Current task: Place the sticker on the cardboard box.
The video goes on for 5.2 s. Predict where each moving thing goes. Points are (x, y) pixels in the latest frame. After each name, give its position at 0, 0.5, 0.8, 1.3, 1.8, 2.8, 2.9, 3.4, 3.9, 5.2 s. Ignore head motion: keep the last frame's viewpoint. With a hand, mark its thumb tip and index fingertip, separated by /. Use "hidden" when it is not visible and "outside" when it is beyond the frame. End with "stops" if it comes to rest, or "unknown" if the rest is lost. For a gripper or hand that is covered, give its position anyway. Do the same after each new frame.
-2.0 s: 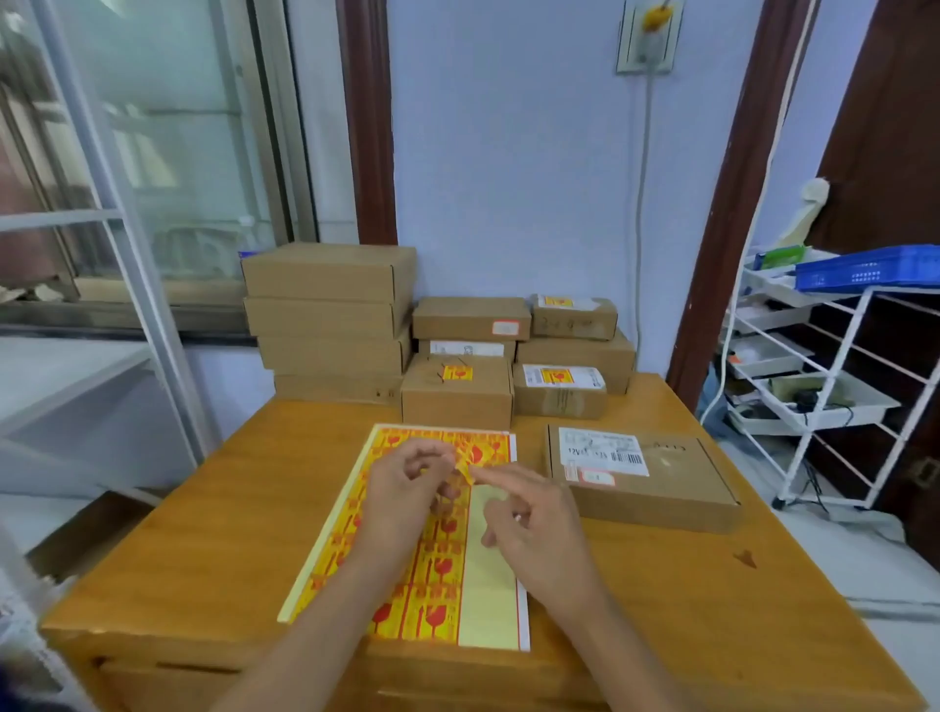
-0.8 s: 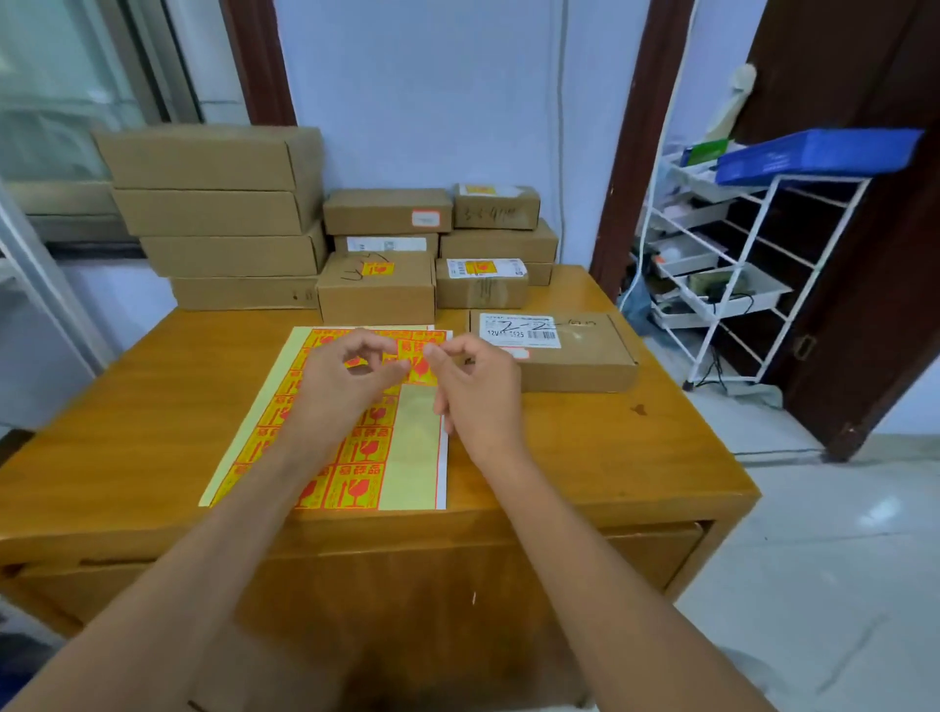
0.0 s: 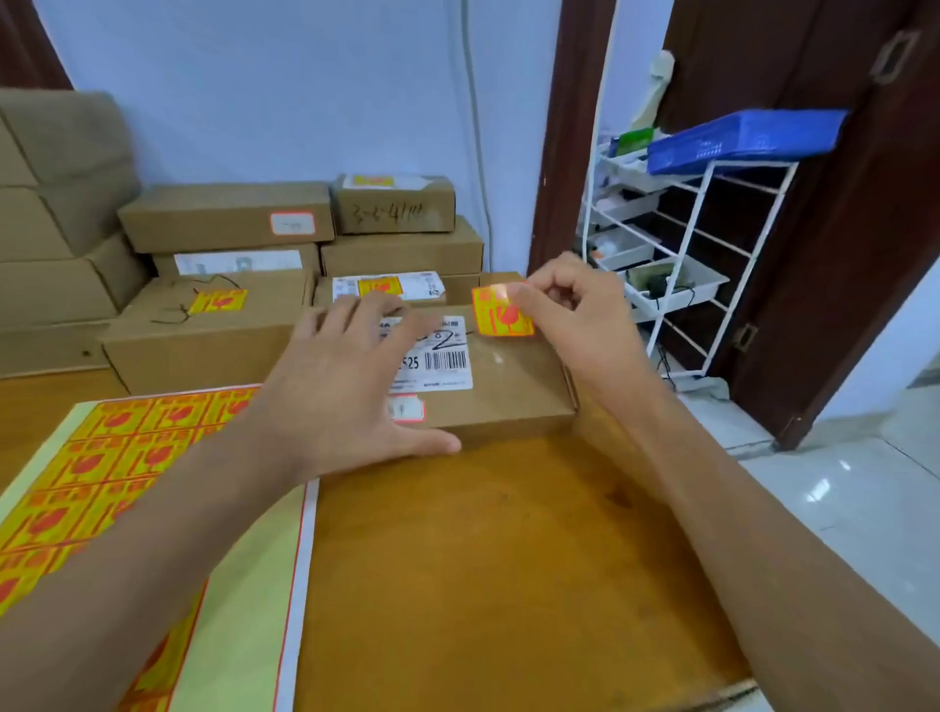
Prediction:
yellow and red fragile sticker: (502, 310) (485, 346) (485, 348) (472, 344) stops
flat cardboard box with barcode label marked 2-2: (448, 374) (419, 348) (421, 344) (415, 345) (412, 349) (416, 347) (417, 347) (417, 342) (413, 341) (422, 342)
left hand: (463, 438)/(436, 314) (431, 380)/(400, 313) (434, 380)/(397, 313) (432, 372)/(397, 324) (447, 359)/(384, 326) (456, 371)/(387, 318) (456, 371)/(387, 316) (446, 368)/(448, 323) (443, 363)/(447, 325) (432, 376)/(452, 354)
right hand: (510, 289)/(520, 309) (491, 328)/(509, 345) (489, 324)/(507, 345) (480, 322)/(492, 343) (477, 326)/(489, 345) (473, 337)/(495, 330) (473, 335)/(496, 292) (486, 315)/(479, 266) (489, 337)/(475, 275) (481, 336)/(468, 317)

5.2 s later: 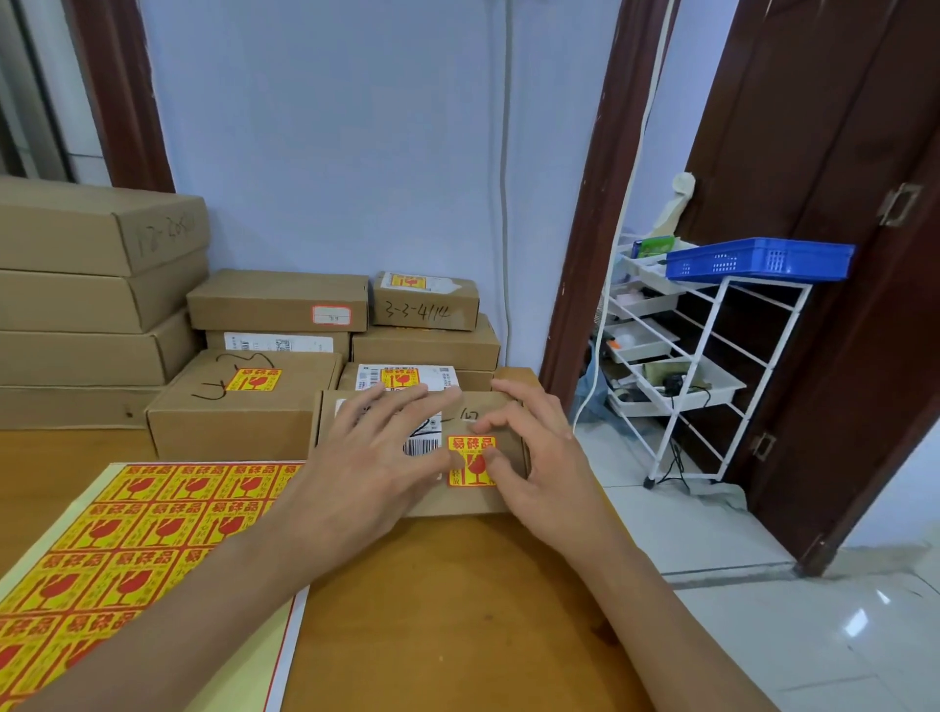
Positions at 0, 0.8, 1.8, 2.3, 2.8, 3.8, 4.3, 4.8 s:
yellow and red fragile sticker: (472, 461) (478, 460) (485, 462) (475, 440) (462, 442) stops
flat cardboard box with barcode label marked 2-2: (429, 451) (427, 449) (437, 468) (430, 448) (422, 449) (418, 448) (418, 459) (418, 459)
flat cardboard box with small red-edged label: (279, 299) (279, 299) (279, 299) (279, 299) (279, 299) (289, 295) (268, 253) (415, 667)
left hand: (435, 480)/(456, 462) (454, 519)/(461, 479) (448, 521)/(462, 458) (431, 489)/(423, 429) (422, 487)/(416, 433) (295, 331)/(284, 296) (240, 321)/(228, 266) outside
right hand: (485, 448)/(474, 430) (498, 442)/(482, 429) (500, 465)/(475, 452) (460, 482)/(461, 438) (451, 483)/(455, 430) (450, 480)/(470, 401) (445, 487)/(477, 409) (575, 518)/(552, 538)

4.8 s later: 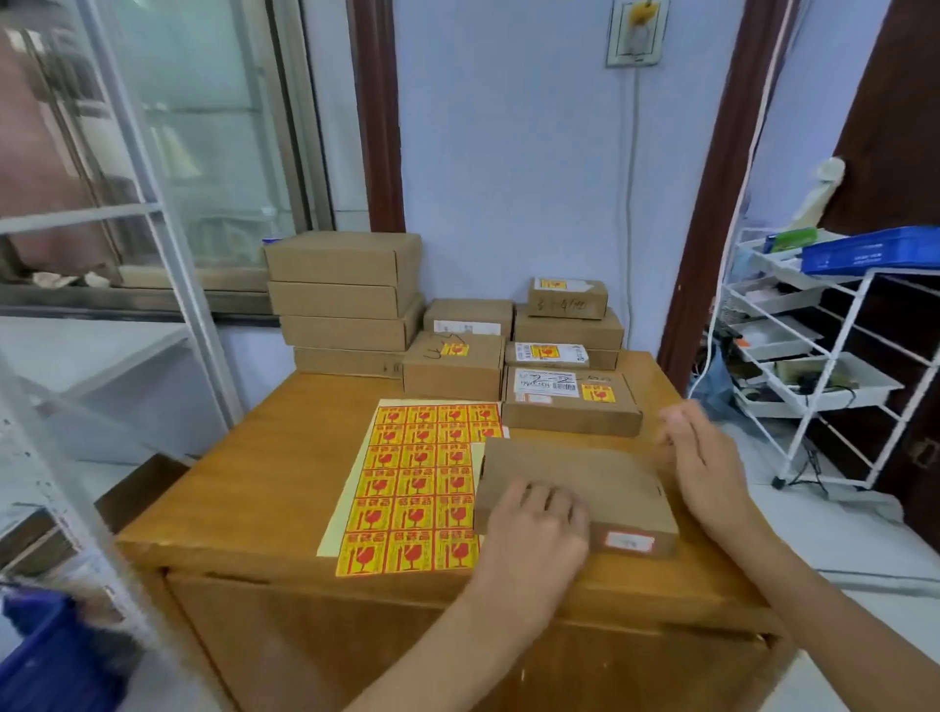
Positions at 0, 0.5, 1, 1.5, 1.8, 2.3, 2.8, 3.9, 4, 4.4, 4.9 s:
flat cardboard box with small red-edged label: (576, 496) (562, 483) (581, 462) stops
yellow and red fragile sticker: (485, 430) (485, 430) (485, 430) (460, 443) (458, 439) (456, 444) (449, 448) (461, 430) (461, 419) (454, 370) (442, 409)
sheet of yellow fragile stickers: (423, 482) (427, 487) (419, 495) (412, 509) (414, 510) (411, 509) (413, 509) (414, 504) (412, 505) (414, 505) (412, 498)
left hand: (569, 570)/(557, 520) (418, 473)/(413, 437) (414, 476)/(399, 436) (448, 447)/(445, 417) (448, 457)/(444, 433) (450, 454)/(446, 429) (451, 458)/(443, 431) (451, 457)/(439, 421) (452, 456)/(439, 421) (447, 449)/(439, 422) (431, 430)/(429, 412)
right hand: (674, 414)/(660, 430) (560, 477)/(538, 458) (467, 436)/(470, 427) (452, 436)/(460, 428) (451, 440)/(448, 423) (439, 441)/(444, 439) (441, 443)/(443, 452) (450, 406)/(461, 423) (457, 389)/(461, 404) (464, 368)/(460, 374) (442, 404)/(437, 384)

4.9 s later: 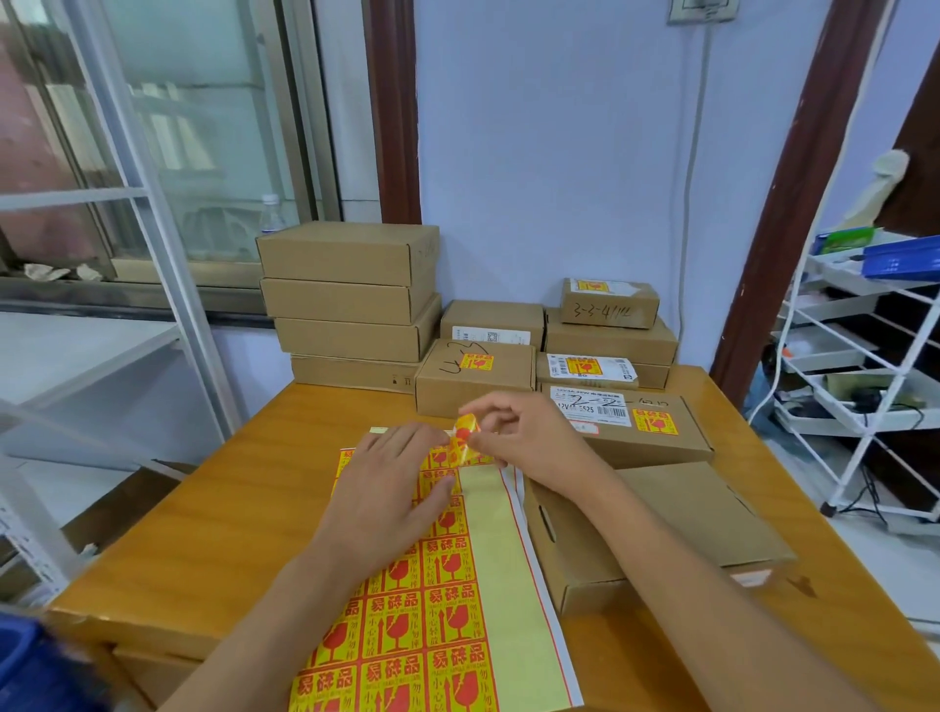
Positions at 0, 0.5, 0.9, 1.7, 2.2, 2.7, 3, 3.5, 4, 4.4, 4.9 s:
flat cardboard box with small red-edged label: (658, 531) (658, 531) (658, 531) (671, 557) (635, 552) (636, 551) (634, 550) (643, 552) stops
yellow and red fragile sticker: (464, 436) (479, 438) (580, 443) (683, 510) (661, 524) (658, 531) stops
sheet of yellow fragile stickers: (426, 567) (432, 570) (422, 539) (398, 530) stops
left hand: (452, 471)/(449, 445) (449, 473)/(444, 462) (451, 474)/(468, 472) (644, 597)/(625, 460) (612, 470)/(625, 498) (668, 546)/(643, 490) (661, 544)/(643, 500) (669, 549)/(646, 508) (650, 521)/(648, 506) (661, 520)/(651, 493) (670, 530)/(655, 498)
right hand: (466, 435)/(459, 409) (481, 418)/(486, 428) (592, 419)/(594, 431) (683, 498)/(722, 523) (670, 501)/(686, 543) (669, 510)/(691, 550) (670, 512)/(693, 547) (666, 520)/(696, 525) (666, 526)/(659, 521) (670, 526)/(663, 522) (675, 530)/(668, 515)

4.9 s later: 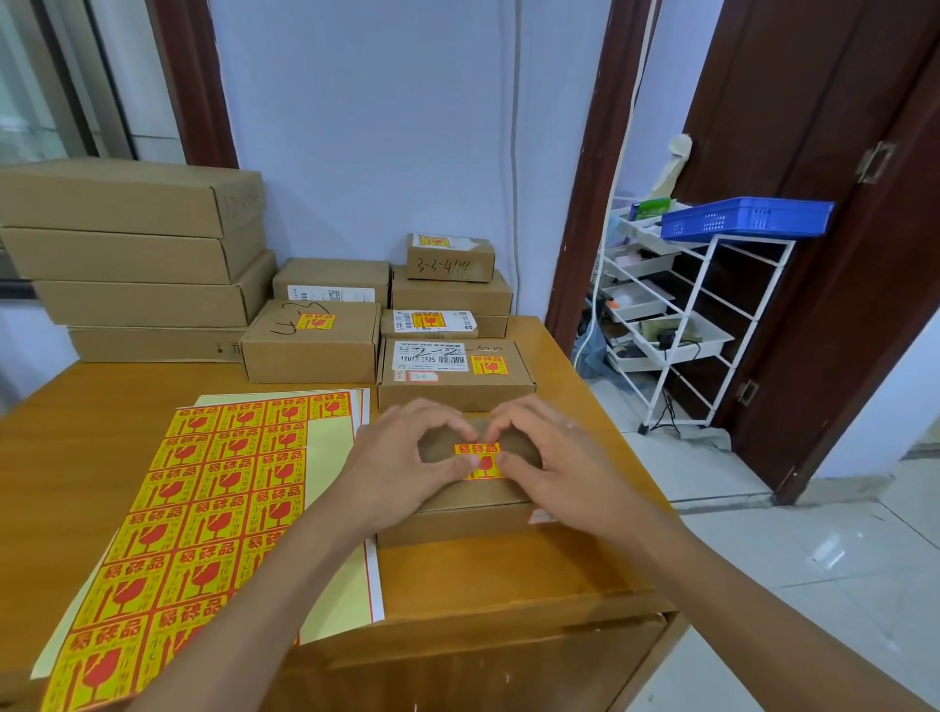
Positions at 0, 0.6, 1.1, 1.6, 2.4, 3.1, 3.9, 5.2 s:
flat cardboard box with small red-edged label: (467, 479) (467, 479) (467, 479) (473, 476) (465, 345) stops
yellow and red fragile sticker: (480, 461) (480, 461) (480, 461) (480, 460) (463, 333) stops
taller cardboard box with white side label: (332, 282) (332, 282) (332, 282) (332, 282) (332, 282) (332, 282) (342, 280) (408, 330)
left hand: (486, 453)/(477, 428) (471, 444)/(472, 423) (480, 454)/(471, 434) (468, 410)/(449, 385) (423, 362)/(397, 323) (407, 374)/(376, 319) (345, 291)/(337, 266) (420, 354)/(415, 295)
right hand: (495, 454)/(488, 442) (500, 448)/(494, 445) (494, 458)/(494, 446) (499, 457)/(498, 428) (499, 367)/(528, 324) (506, 381)/(521, 358) (505, 370)/(523, 359) (502, 391)/(527, 355)

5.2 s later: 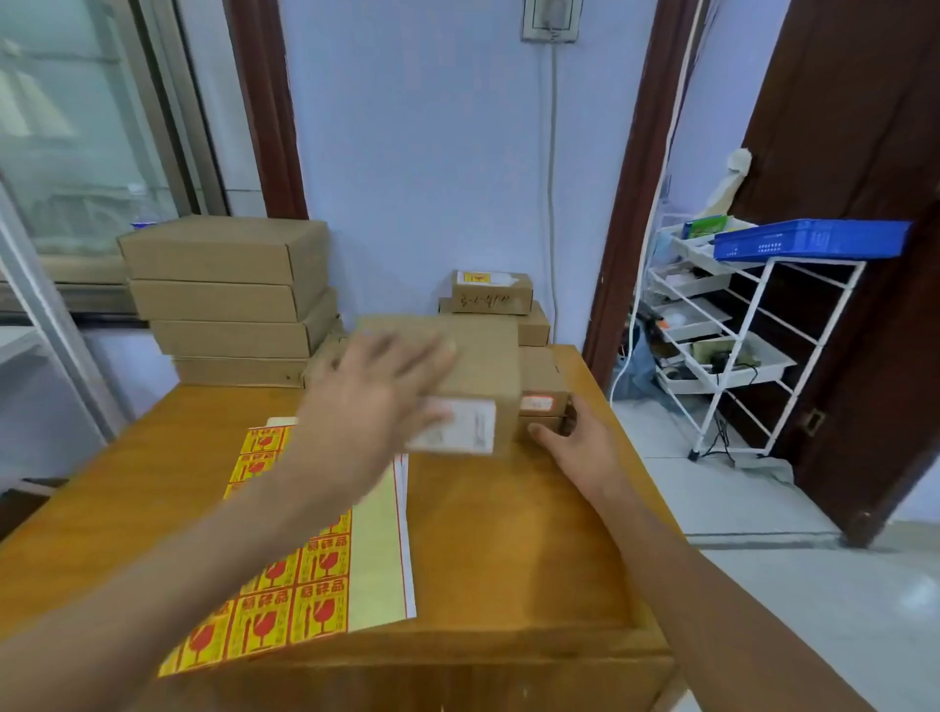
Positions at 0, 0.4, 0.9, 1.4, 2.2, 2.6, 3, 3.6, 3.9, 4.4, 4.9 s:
taller cardboard box with white side label: (438, 382) (491, 464) stops
sheet of yellow fragile stickers: (301, 529) (301, 529) (330, 524) (289, 573) (284, 596) (285, 597) (293, 590) (288, 588) stops
yellow and red fragile sticker: (370, 436) (370, 436) (370, 436) (370, 436) (350, 467) (337, 470) (335, 469) (322, 467) stops
left hand: (448, 402)/(446, 348) (507, 477)/(491, 426) (302, 520)/(292, 469) (272, 504)/(275, 467) (294, 482)/(303, 458) (294, 482)/(302, 454) (291, 477)/(295, 454) (284, 477)/(286, 468) (286, 474)/(291, 463) (280, 472)/(281, 481) (281, 473)/(278, 479)
right hand: (529, 424)/(555, 390) (591, 408)/(594, 401) (348, 500)/(331, 469) (326, 482)/(327, 459) (306, 473)/(312, 470) (316, 453)/(318, 467) (298, 468)/(302, 476) (294, 466)/(299, 465) (299, 464)/(301, 468) (298, 466)/(300, 476) (291, 473)/(296, 473)

